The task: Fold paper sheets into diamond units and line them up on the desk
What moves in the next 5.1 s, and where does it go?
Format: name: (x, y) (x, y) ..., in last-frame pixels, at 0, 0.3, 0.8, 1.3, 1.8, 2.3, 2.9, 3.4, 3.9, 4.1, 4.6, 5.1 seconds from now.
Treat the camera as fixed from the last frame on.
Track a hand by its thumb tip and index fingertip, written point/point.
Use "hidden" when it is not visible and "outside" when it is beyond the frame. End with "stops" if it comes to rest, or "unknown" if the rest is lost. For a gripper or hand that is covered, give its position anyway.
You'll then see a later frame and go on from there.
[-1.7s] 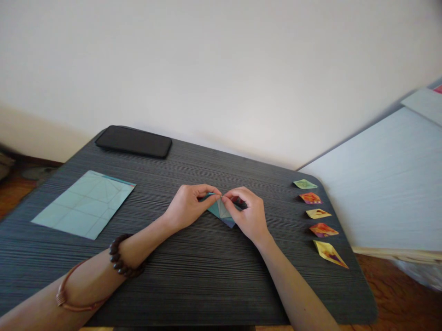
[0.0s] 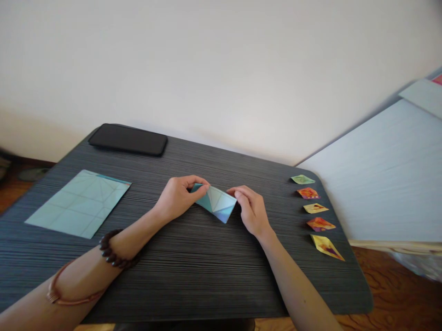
folded teal and blue paper: (216, 202) (216, 201) (216, 206) (216, 205) (219, 211) (214, 211) (226, 208) (215, 203) (214, 204) (213, 204) (210, 204) (209, 204)
left hand: (207, 186)/(207, 187) (212, 194)/(213, 194) (209, 197)/(212, 197) (202, 192)/(204, 193) (214, 195)/(215, 200) (212, 204)/(215, 206) (205, 197)/(209, 198) (208, 192)/(211, 196) (209, 198)/(214, 195) stops
right hand: (239, 192)/(228, 195) (224, 198)/(221, 199) (227, 201)/(223, 204) (227, 202)/(224, 205) (227, 203)/(225, 205) (221, 204)/(218, 206) (235, 199)/(233, 204) (235, 194)/(230, 200) (227, 196)/(227, 198) (222, 201)/(224, 199) (224, 207)/(213, 196) (223, 208)/(211, 196)

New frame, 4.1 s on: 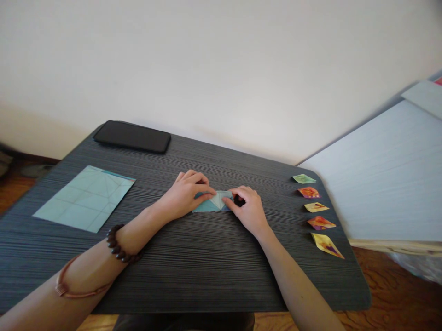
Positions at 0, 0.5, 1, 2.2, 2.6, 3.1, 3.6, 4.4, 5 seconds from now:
right hand: (225, 199)/(227, 197) (227, 204)/(216, 193) (226, 205)/(215, 193) (226, 208)/(217, 196) (230, 212)/(223, 203) (230, 207)/(222, 199) (235, 211)/(226, 206) (233, 211)/(225, 205) (228, 206)/(221, 198)

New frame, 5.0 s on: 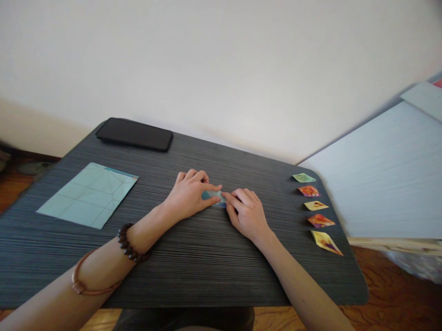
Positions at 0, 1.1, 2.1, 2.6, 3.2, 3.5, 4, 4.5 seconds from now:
folded teal and blue paper: (218, 197) (227, 198) (223, 189) stops
left hand: (219, 198)/(221, 187) (214, 197)/(219, 192) (215, 196)/(219, 190) (221, 199)/(221, 197) stops
right hand: (230, 204)/(222, 196) (224, 212)/(231, 187) (230, 205)/(226, 204) (231, 204)/(229, 204) (231, 199)/(234, 202) (232, 202)/(233, 205) (229, 202)/(231, 205) (231, 203)/(230, 202)

